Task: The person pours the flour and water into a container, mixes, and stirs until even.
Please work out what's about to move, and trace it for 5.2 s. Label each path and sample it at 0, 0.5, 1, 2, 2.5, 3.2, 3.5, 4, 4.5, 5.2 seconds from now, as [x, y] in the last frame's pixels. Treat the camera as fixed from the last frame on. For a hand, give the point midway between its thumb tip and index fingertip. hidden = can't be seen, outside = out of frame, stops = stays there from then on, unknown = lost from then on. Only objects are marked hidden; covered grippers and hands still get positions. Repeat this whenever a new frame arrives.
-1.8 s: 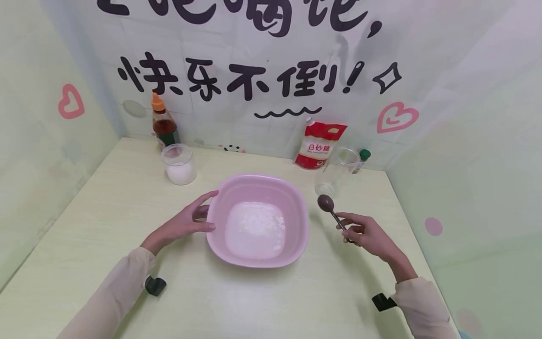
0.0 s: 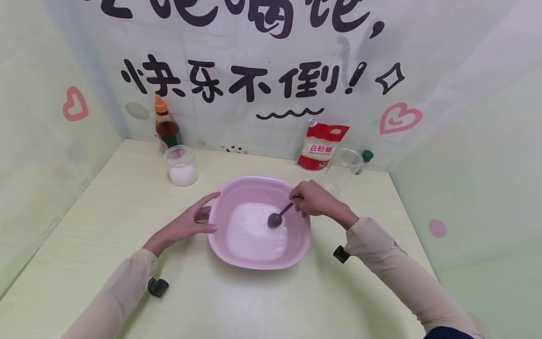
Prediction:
brown measuring spoon: [284, 211] [270, 212] [277, 218] [277, 222] [272, 201] [270, 223] [277, 207] [270, 218] [277, 206] [276, 215]
right hand: [292, 205] [280, 206] [287, 210] [288, 213] [282, 196] [284, 216] [289, 205] [286, 214] [289, 202] [290, 210]

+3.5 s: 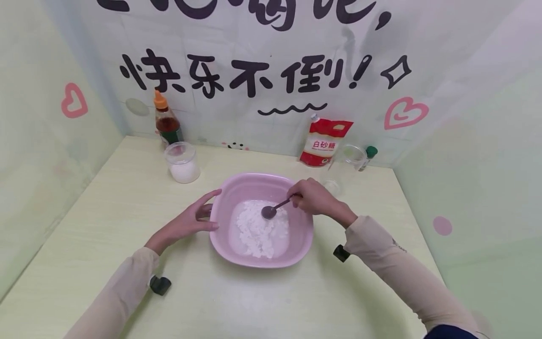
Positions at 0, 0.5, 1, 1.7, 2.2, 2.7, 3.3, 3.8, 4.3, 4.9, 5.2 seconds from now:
brown measuring spoon: [279, 205] [272, 217] [279, 204] [278, 213] [267, 203] [270, 226] [275, 198] [262, 224] [296, 211] [256, 202] [258, 234]
right hand: [291, 203] [288, 213] [291, 200] [292, 209] [280, 200] [284, 218] [287, 196] [277, 217] [304, 205] [269, 202] [271, 227]

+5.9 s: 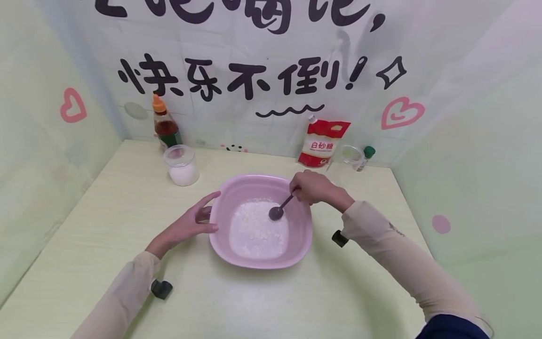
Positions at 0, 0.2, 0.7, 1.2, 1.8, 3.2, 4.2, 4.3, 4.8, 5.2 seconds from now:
brown measuring spoon: [285, 203] [276, 198] [251, 203] [266, 236] [272, 195] [283, 199] [280, 228] [284, 219] [264, 197] [251, 210]
right hand: [294, 199] [287, 194] [261, 201] [278, 226] [283, 193] [296, 195] [294, 219] [298, 212] [278, 195] [264, 208]

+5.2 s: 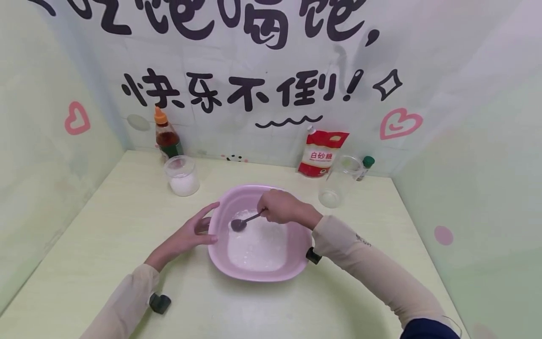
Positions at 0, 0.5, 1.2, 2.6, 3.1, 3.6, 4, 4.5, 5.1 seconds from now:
brown measuring spoon: [250, 219] [269, 245] [269, 209] [267, 209] [252, 236] [276, 218] [257, 208] [242, 228] [280, 218]
right hand: [263, 217] [285, 238] [282, 207] [279, 207] [267, 231] [290, 212] [271, 206] [254, 225] [289, 213]

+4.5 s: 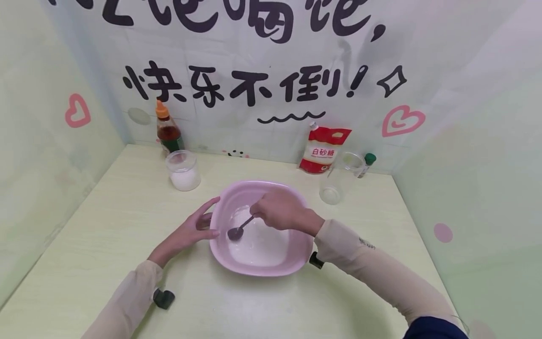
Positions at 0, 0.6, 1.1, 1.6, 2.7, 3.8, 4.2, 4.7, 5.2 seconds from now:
brown measuring spoon: [244, 224] [282, 214] [258, 200] [242, 219] [256, 204] [283, 209] [260, 209] [270, 236] [269, 207]
right hand: [256, 221] [291, 209] [270, 197] [253, 215] [267, 199] [297, 205] [279, 208] [284, 226] [285, 204]

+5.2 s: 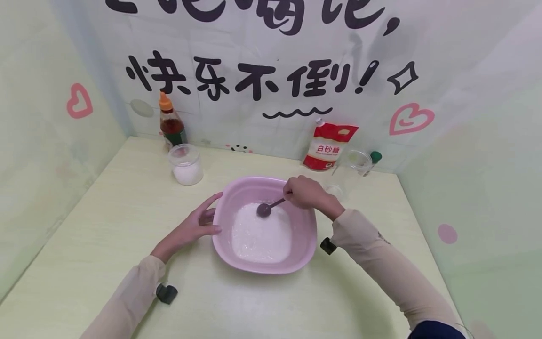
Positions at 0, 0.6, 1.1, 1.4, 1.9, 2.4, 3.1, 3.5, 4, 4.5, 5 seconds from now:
brown measuring spoon: [274, 204] [255, 235] [284, 224] [270, 209] [252, 233] [285, 233] [266, 225] [290, 229] [279, 202] [265, 241] [292, 214]
right hand: [290, 201] [271, 228] [298, 217] [288, 207] [268, 228] [299, 223] [283, 221] [302, 220] [295, 202] [283, 232] [306, 209]

